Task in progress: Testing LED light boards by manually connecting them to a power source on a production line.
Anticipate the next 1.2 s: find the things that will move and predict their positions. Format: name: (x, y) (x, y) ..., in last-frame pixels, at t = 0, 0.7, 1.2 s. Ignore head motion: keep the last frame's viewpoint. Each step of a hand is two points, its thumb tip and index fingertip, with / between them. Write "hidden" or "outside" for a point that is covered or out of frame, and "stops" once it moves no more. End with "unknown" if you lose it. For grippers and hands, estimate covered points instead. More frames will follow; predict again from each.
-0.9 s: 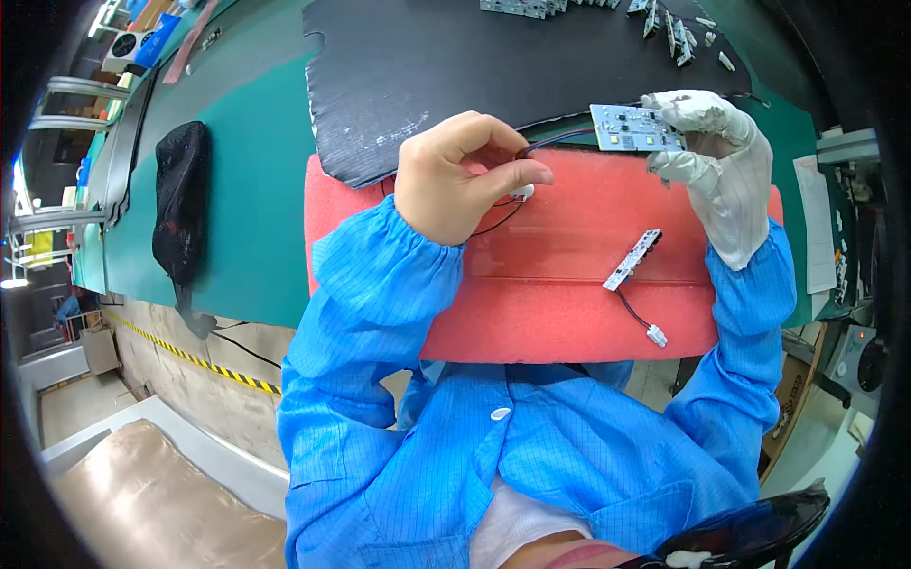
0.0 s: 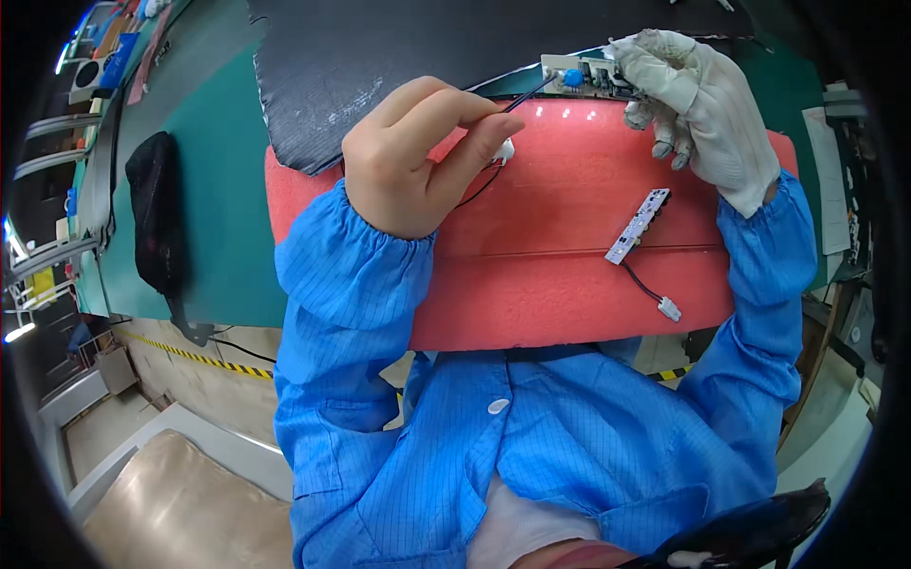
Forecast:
LED circuit board with wire lead: (587, 77) (553, 6) (175, 23)
LED circuit board with wire lead: (638, 226) (672, 234) (609, 94)
left hand: (510, 124)/(492, 114) outside/(426, 0) (551, 136)/(532, 101)
right hand: (638, 59)/(620, 53) (688, 230)/(682, 192) (660, 114)/(687, 88)

